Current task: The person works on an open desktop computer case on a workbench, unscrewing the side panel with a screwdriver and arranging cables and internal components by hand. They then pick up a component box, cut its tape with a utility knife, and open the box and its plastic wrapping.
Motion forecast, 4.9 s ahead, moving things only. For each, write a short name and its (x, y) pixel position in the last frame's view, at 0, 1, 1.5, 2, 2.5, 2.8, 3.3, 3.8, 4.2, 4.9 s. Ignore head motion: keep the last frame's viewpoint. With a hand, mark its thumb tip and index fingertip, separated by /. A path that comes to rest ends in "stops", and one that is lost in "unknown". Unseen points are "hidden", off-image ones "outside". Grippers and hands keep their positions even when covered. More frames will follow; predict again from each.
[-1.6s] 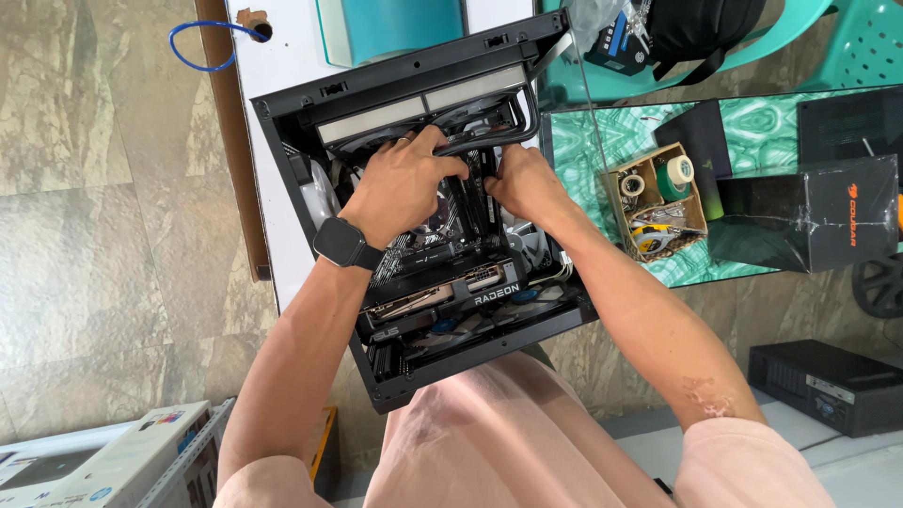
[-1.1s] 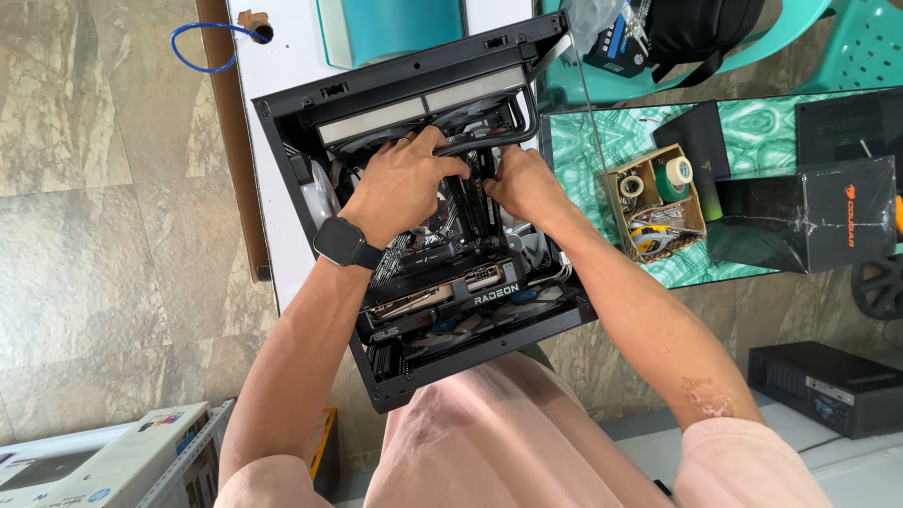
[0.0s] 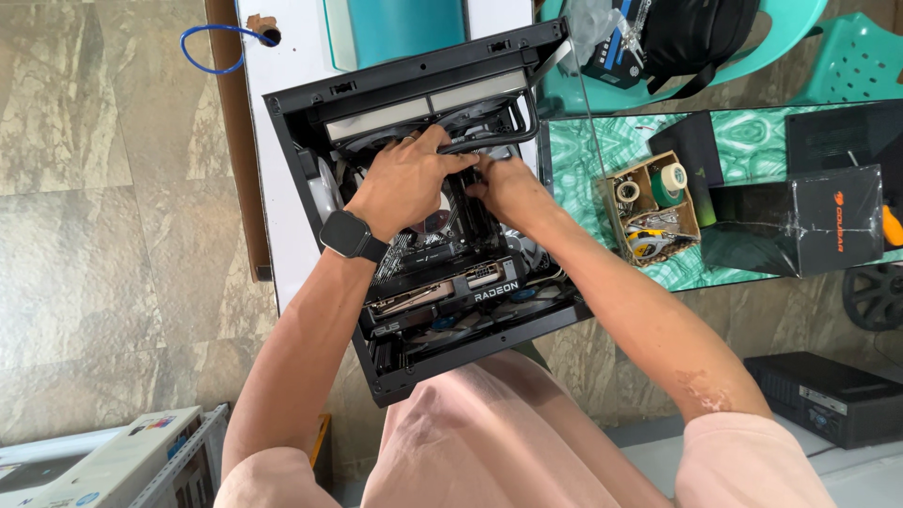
right hand: (470, 188)/(476, 165) (495, 221)/(478, 163) (495, 223)/(481, 172) (490, 216)/(481, 194) (473, 165)/(468, 146) (466, 161)/(459, 150) (467, 162)/(463, 161) (494, 236)/(456, 167) (500, 246)/(459, 176) (485, 251)/(451, 180)

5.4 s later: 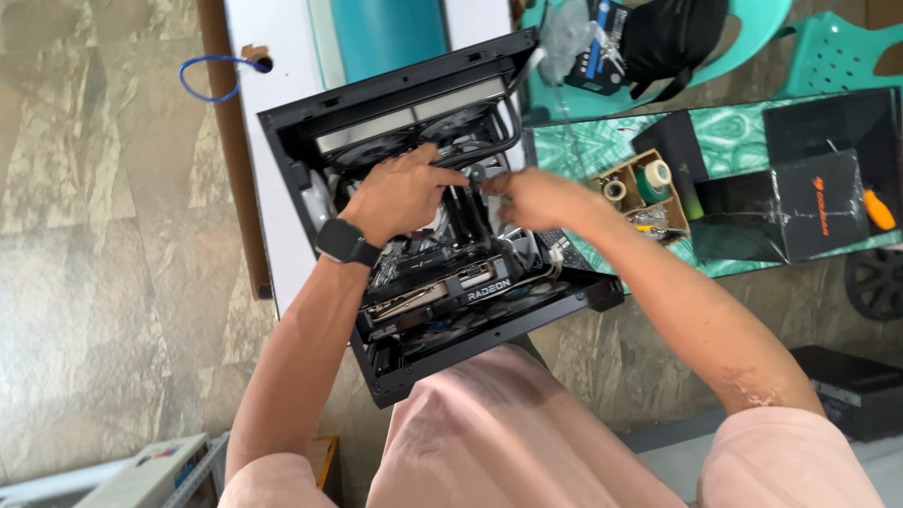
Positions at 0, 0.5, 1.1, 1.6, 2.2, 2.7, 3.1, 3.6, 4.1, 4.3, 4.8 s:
black Cougar box: (799, 209) (799, 209) (799, 209) (799, 209) (790, 202) (779, 199) (767, 198) (768, 208) (651, 358) (588, 426) (368, 470)
left hand: (434, 189)/(463, 183) (445, 205)/(466, 200) (656, 191)/(677, 181) (790, 235)/(819, 208) (762, 209)/(766, 196) (747, 202)/(742, 190) (735, 203)/(713, 186) (728, 225)/(696, 202) (613, 381)/(574, 369) (579, 431)/(511, 461) (360, 469)/(280, 495)
right hand: (507, 216)/(485, 190) (512, 250)/(504, 235) (698, 232)/(695, 217) (719, 260)/(759, 212) (767, 234)/(802, 191) (767, 222)/(778, 190) (754, 196)/(772, 150) (782, 171)/(784, 144) (638, 344)/(622, 302) (569, 407)/(542, 369) (353, 447)/(321, 408)

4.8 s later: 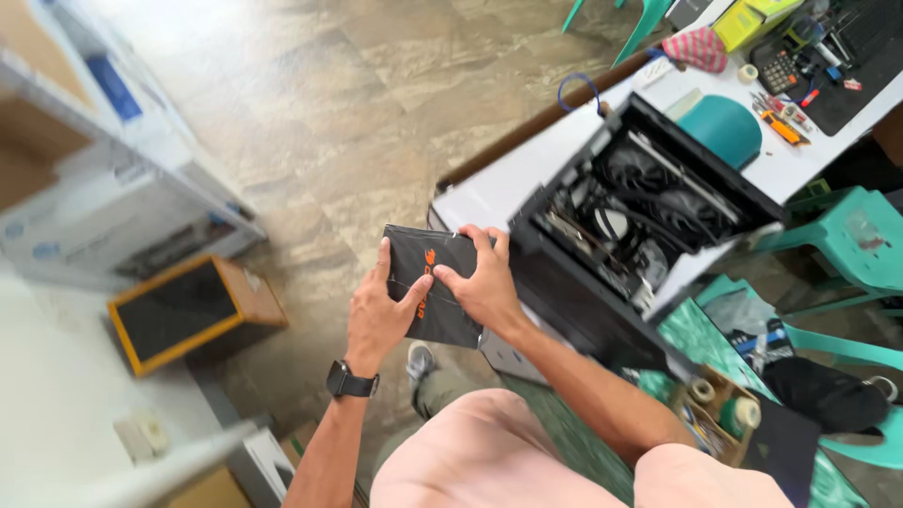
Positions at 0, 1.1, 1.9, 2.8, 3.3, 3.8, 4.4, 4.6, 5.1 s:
black Cougar box: (433, 285) (480, 67) (653, 102) (685, 105) (687, 101) (682, 105) (700, 82) stops
small roll of clear tape: (748, 73) (748, 73) (748, 73) (748, 73) (749, 79) (749, 85) (739, 80) (710, 87) (708, 86)
orange and black utility knife: (783, 128) (783, 128) (783, 128) (783, 128) (783, 128) (783, 128) (783, 128) (783, 128) (797, 142)
left hand: (430, 280)/(380, 237) (483, 63)/(488, 30) (663, 89)/(696, 76) (730, 103)/(735, 114) (733, 103)/(759, 107) (726, 103)/(757, 103) (718, 87)/(741, 96) (760, 119)/(763, 125) (768, 130)/(790, 135)
right hand: (438, 270)/(461, 233) (498, 81)/(533, 75) (666, 125)/(686, 142) (698, 106)/(719, 128) (699, 103)/(718, 125) (695, 118)/(710, 126) (712, 98)/(724, 106) (687, 93)/(700, 96) (693, 86)/(711, 103)

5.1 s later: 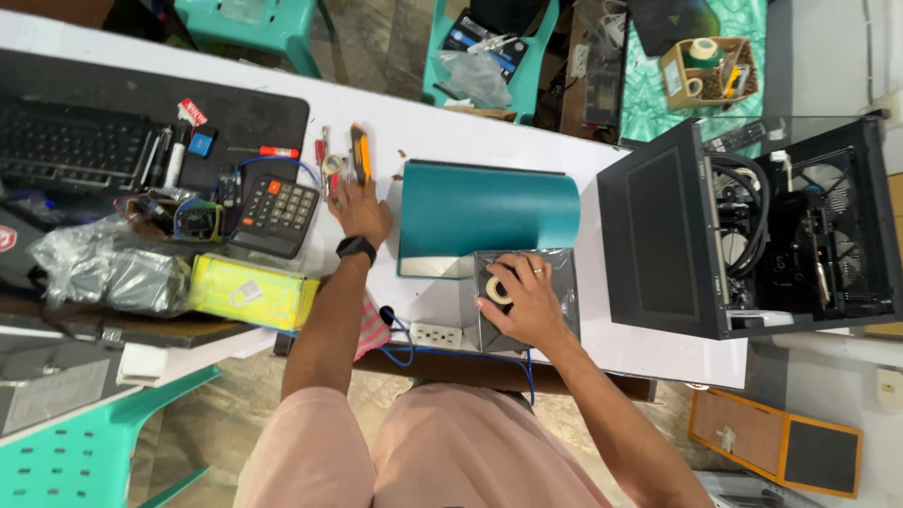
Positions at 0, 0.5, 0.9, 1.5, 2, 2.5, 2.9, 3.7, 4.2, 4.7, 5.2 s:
black Cougar box: (526, 299) (527, 299) (523, 294) (525, 297) (522, 290) (522, 292) (525, 287) stops
small roll of clear tape: (498, 289) (499, 287) (499, 282) (500, 279) (497, 268) (536, 269) (540, 260) (539, 254) (538, 258) hidden hidden
orange and black utility knife: (361, 155) (381, 185) (427, 210) (585, 274) (636, 275) (621, 281) (612, 281) (607, 296) (616, 339) (614, 276) (578, 288)
left hand: (386, 192)/(375, 168) (393, 199)/(380, 186) (424, 246)/(421, 221) (469, 287)/(475, 271) (530, 286)/(500, 246) (542, 290)/(556, 266) (559, 279)/(558, 257) (554, 271)/(557, 256) (555, 275)/(555, 260) (578, 309)/(570, 286) (579, 295)/(565, 284)
right hand: (478, 302)/(491, 271) (478, 298)/(492, 266) (507, 276)/(516, 251) (564, 273)/(567, 263) (611, 266)/(622, 249) (593, 270)/(604, 258) (587, 269)/(600, 256) (580, 280)/(592, 272) (591, 325)/(603, 317) (595, 277)/(605, 265) (568, 296)/(577, 274)

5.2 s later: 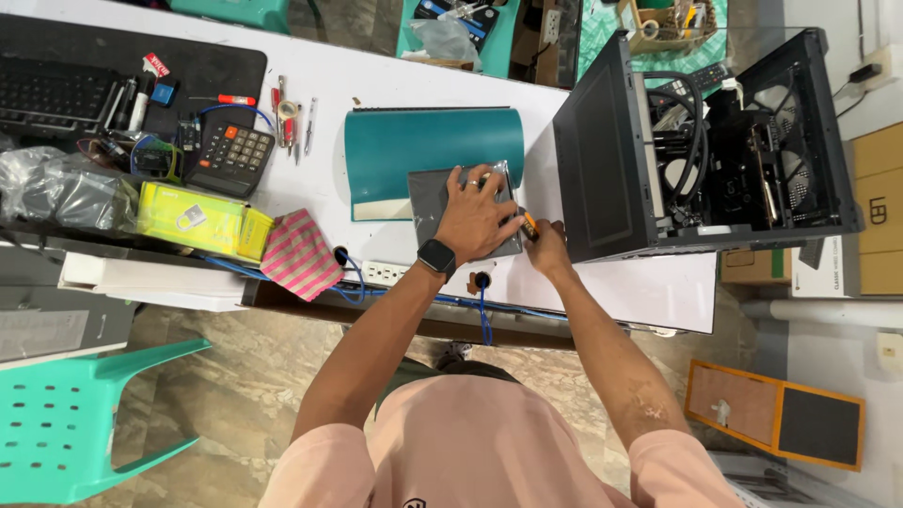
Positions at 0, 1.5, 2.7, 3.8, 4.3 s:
strip of clear plastic film: hidden hidden hidden (378, 199) (405, 193)
left hand: (520, 222)/(509, 215) (514, 214)/(501, 201) (498, 228)/(500, 208) (308, 168)/(332, 194) (326, 190)/(326, 174)
right hand: (519, 235)/(529, 213) (414, 270)/(431, 245) (507, 179)/(507, 163) (508, 186)/(511, 171) (510, 188)/(513, 175)

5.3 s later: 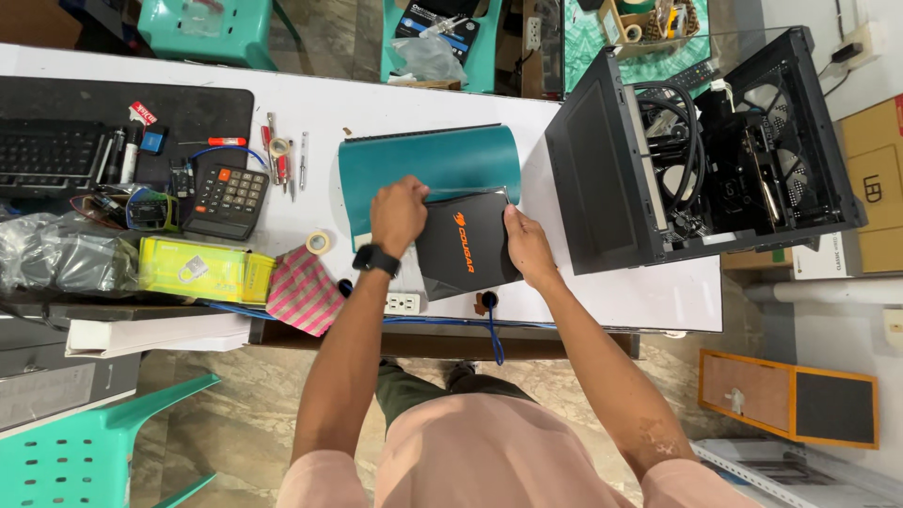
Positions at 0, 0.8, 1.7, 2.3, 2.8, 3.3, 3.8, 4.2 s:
black Cougar box: (467, 244) (464, 254) (466, 249) (466, 253) (471, 254) (472, 240) (471, 216) (471, 217)
teal notebook: (427, 172) (427, 172) (427, 172) (431, 171) (409, 174) (350, 164) stops
strip of clear plastic film: (460, 193) (469, 191) (502, 210) hidden hidden hidden hidden hidden
left hand: (425, 185)/(424, 191) (459, 175)/(458, 176) (469, 212)/(448, 199) (411, 219)/(424, 183) (410, 221)/(398, 183) (393, 198)/(355, 185) (421, 235)/(409, 199) (427, 288)/(436, 254)
right hand: (507, 203)/(499, 204) (474, 189)/(487, 168) (490, 172)/(486, 188) (476, 214)/(487, 178) (493, 222)/(501, 200) (500, 209)/(508, 199) (501, 178)/(515, 175) (500, 278)/(502, 253)

